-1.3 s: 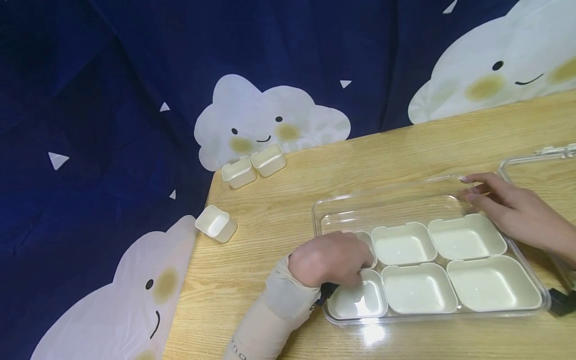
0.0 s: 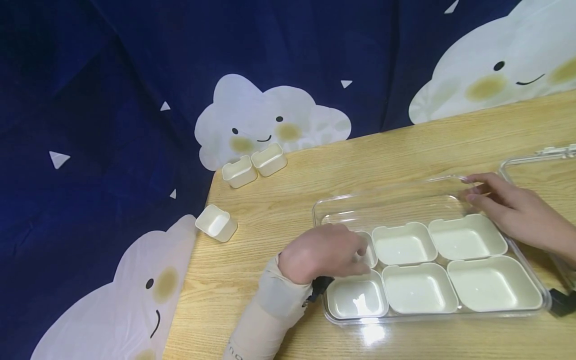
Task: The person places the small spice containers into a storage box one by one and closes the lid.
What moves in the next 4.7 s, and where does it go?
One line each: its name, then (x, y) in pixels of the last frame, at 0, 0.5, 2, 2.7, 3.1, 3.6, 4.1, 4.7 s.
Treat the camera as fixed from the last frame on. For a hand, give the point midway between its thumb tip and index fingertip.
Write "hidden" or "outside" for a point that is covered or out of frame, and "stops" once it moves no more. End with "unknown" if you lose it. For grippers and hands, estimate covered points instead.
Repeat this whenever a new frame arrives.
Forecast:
left hand: (356, 262) (360, 253) (329, 216) (300, 204) (296, 201) (286, 202) (274, 200) (247, 205)

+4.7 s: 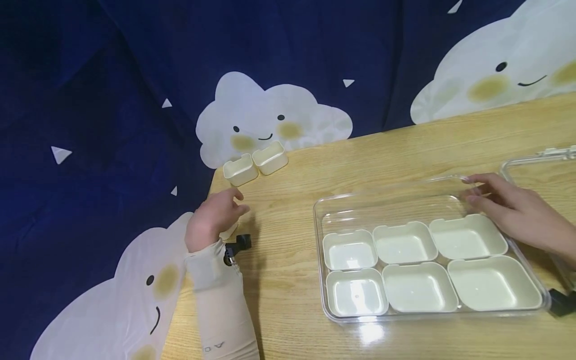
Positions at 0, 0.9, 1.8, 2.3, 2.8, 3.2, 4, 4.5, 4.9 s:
small cream spice container: (216, 221) (221, 224) (228, 220) (227, 219) (229, 218) (233, 215) (236, 212) (238, 210) (243, 208)
left hand: (248, 203) (224, 224) (243, 212) (240, 225) (239, 224) (244, 223) (243, 217) (241, 209) (246, 207)

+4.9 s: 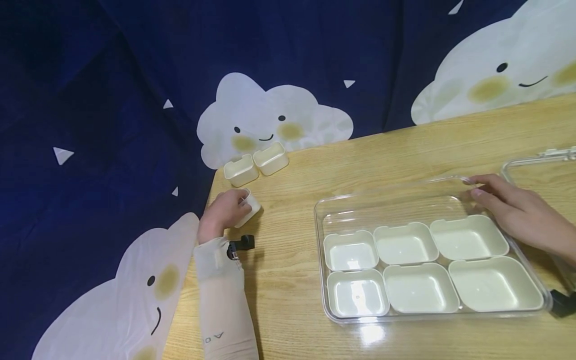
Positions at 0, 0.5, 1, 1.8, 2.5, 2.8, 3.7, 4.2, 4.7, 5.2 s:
small cream spice container: (244, 208) (250, 204) (257, 199) (271, 192) (288, 188) (295, 187) (324, 183) (338, 183) (364, 188) (390, 191)
left hand: (246, 208) (256, 202) (264, 196) (278, 191) (296, 192) (304, 195) (336, 198) (345, 201) (373, 209) (397, 215)

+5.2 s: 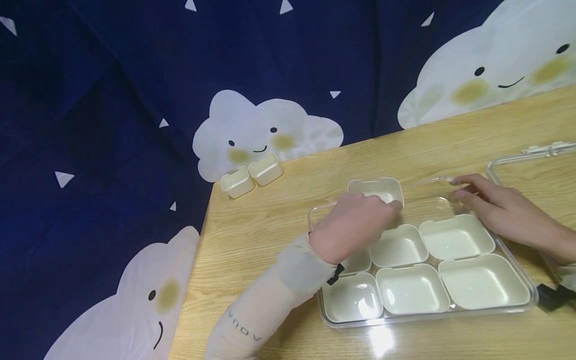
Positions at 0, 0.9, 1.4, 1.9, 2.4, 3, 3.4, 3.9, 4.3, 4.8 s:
small cream spice container: (376, 195) (410, 191) (430, 194) (430, 198) (435, 202) stops
left hand: (384, 217) (426, 229) (440, 233) (447, 225) (464, 215) (463, 217) (462, 219) (462, 217) (452, 226) (433, 214)

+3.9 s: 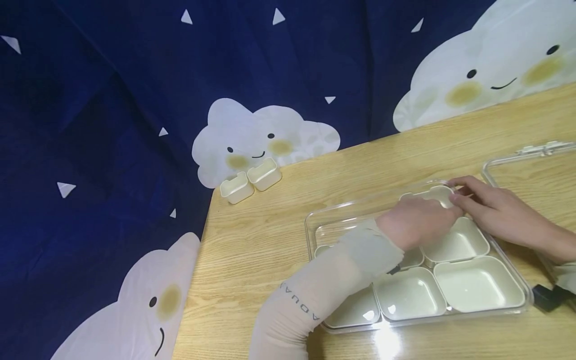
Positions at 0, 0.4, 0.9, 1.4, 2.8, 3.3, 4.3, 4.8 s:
left hand: (457, 218) (447, 227) (428, 216) (391, 193) (293, 165) (280, 164) (274, 180) (278, 183)

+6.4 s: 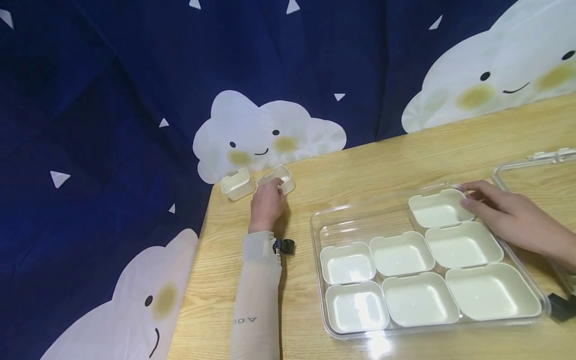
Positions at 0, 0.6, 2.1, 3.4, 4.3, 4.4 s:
small cream spice container: (276, 181) (277, 181) (281, 183) (296, 169) (315, 167) (319, 168)
left hand: (284, 188) (284, 188) (287, 186) (307, 176) (326, 177) (330, 178)

